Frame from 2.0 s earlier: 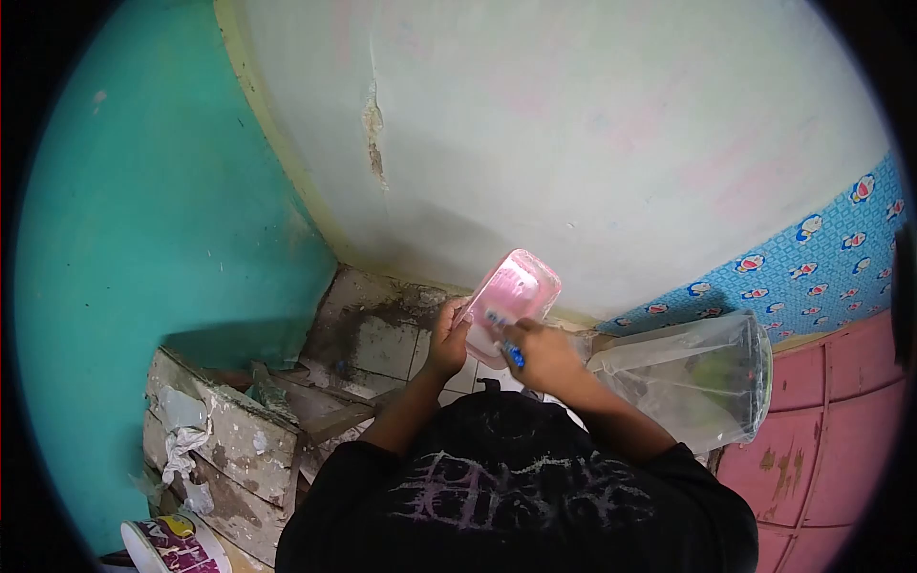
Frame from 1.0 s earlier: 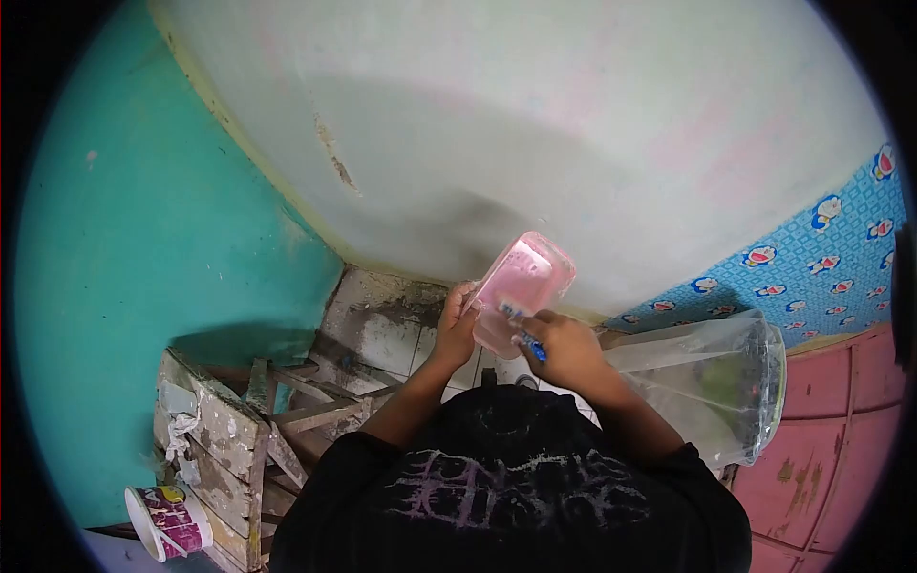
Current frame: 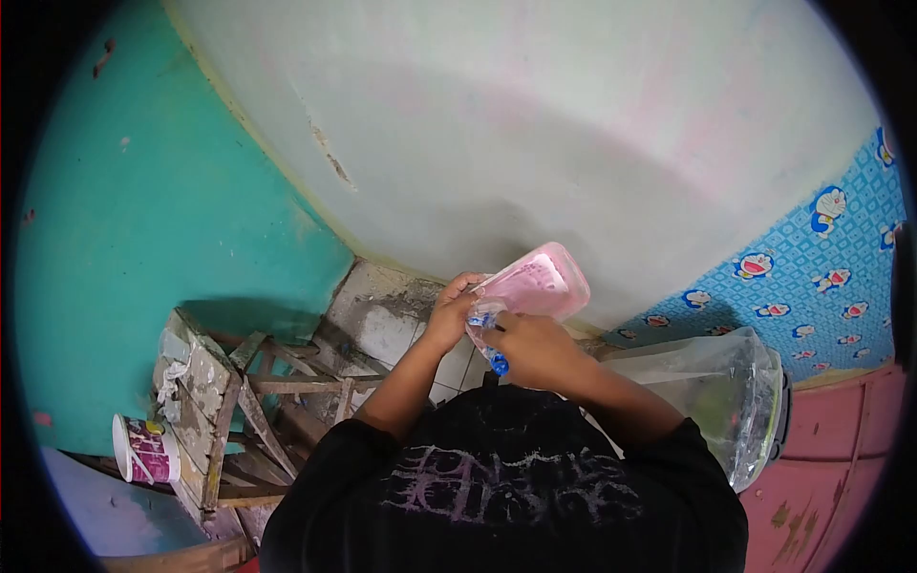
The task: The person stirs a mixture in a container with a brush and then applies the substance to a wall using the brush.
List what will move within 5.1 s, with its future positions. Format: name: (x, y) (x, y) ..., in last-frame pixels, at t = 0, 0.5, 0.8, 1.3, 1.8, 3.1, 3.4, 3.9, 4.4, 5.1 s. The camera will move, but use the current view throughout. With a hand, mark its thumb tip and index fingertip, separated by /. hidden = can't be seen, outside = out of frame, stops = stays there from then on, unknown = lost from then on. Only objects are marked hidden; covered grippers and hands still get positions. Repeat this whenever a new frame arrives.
pink plastic container: (526, 294) (521, 292) (520, 299) (506, 297) (479, 298) (423, 287) (423, 290) (427, 279) (419, 268) (381, 293)
blue-handled paintbrush: (491, 337) (491, 332) (498, 319) (489, 315) (466, 326) (480, 297) (485, 307) (506, 299) (561, 258) (592, 147)
left hand: (480, 293)/(486, 281) (473, 290)/(483, 277) (472, 294)/(484, 278) (457, 290)/(468, 275) (435, 290)/(443, 277) (385, 286)/(394, 273) (384, 287)/(393, 274) (382, 281)/(391, 267) (374, 276)/(385, 261) (343, 303)/(351, 289)
right hand: (511, 360)/(492, 338) (511, 357)/(489, 334) (520, 348)/(492, 323) (507, 340)/(480, 317) (483, 344)/(458, 324) (492, 290)/(490, 290) (494, 304)/(493, 306) (526, 298)/(515, 300) (559, 250)/(555, 251) (600, 140)/(593, 143)

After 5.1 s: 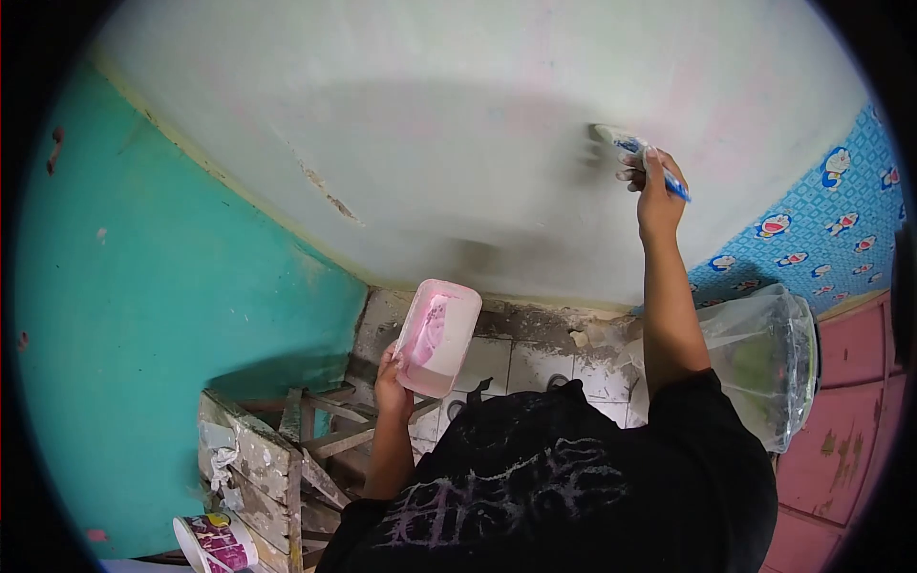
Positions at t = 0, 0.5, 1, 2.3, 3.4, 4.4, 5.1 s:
pink plastic container: (436, 338) (447, 349) (437, 348) (450, 342) (448, 336) (437, 332) (428, 356)
blue-handled paintbrush: (639, 155) (590, 250) (629, 157) (635, 171) (648, 85) (618, 57) (567, 261)
right hand: (648, 148)/(636, 150) (590, 242)/(586, 245) (641, 147)/(630, 150) (651, 179)/(634, 174) (660, 75)/(646, 81) (616, 46)/(613, 47) (561, 257)/(561, 258)

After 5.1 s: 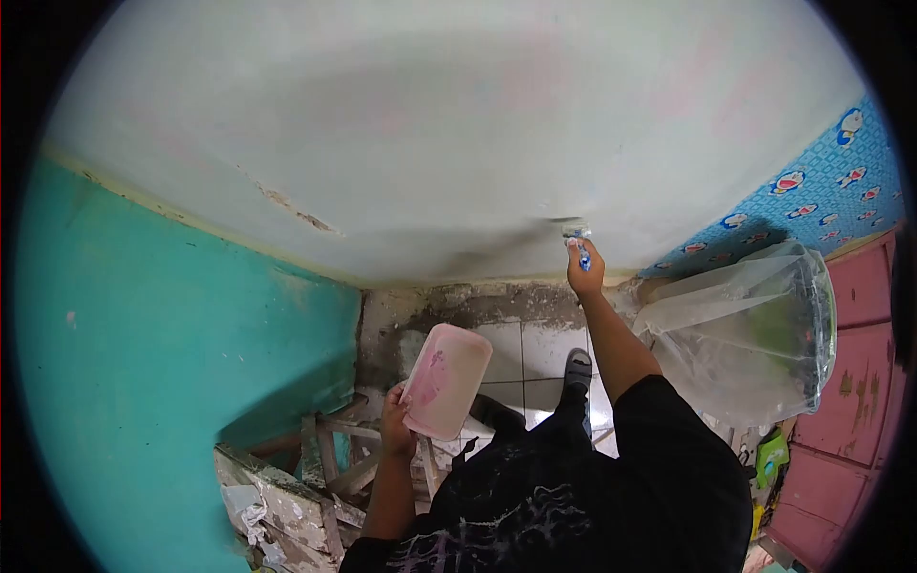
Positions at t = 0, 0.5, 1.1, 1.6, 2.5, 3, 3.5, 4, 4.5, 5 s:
pink plastic container: (446, 381) (460, 361) (437, 388) (453, 379) (438, 364) (410, 371) (403, 367) (424, 337) (434, 350) (430, 343)
blue-handled paintbrush: (580, 245) (635, 118) (582, 231) (590, 224) (572, 149) hidden (534, 182) hidden (550, 173) outside
left hand: (408, 400)/(411, 382) (416, 380)/(419, 360) (398, 407)/(400, 389) (412, 399)/(415, 380) (396, 389)/(398, 367) (374, 391)/(379, 373) (366, 387)/(370, 367) (386, 363)/(387, 344) (394, 374)/(396, 354) (390, 371)/(393, 349)
right hand: (573, 241)/(573, 242) (636, 109)/(621, 111) (577, 237)/(576, 230) (587, 225)/(585, 221) (570, 144)/(555, 146) unknown

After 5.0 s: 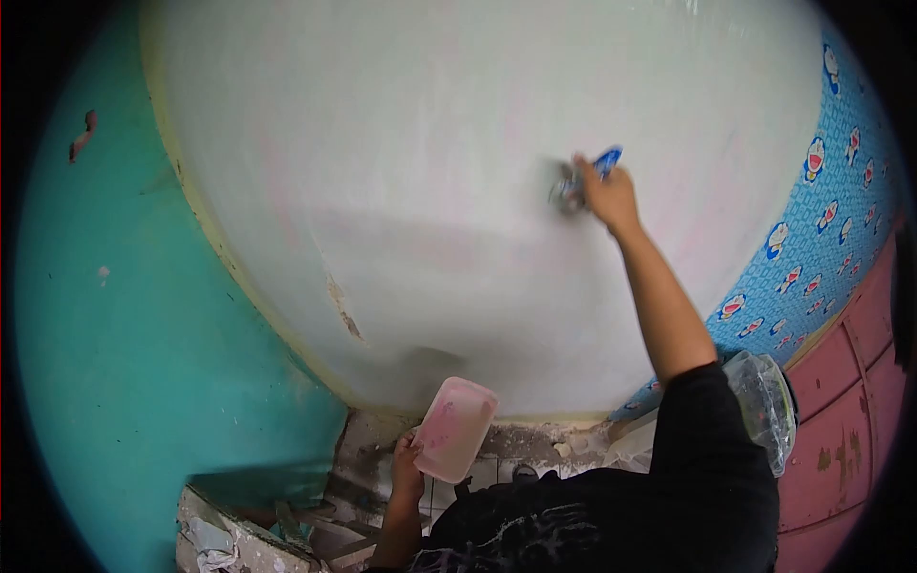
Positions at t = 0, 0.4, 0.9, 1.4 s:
blue-handled paintbrush: (585, 176) (596, 145) (529, 283) (569, 139)
right hand: (577, 158)/(582, 189) (580, 147)/(584, 143) (525, 275)/(524, 284) (551, 142)/(556, 137)

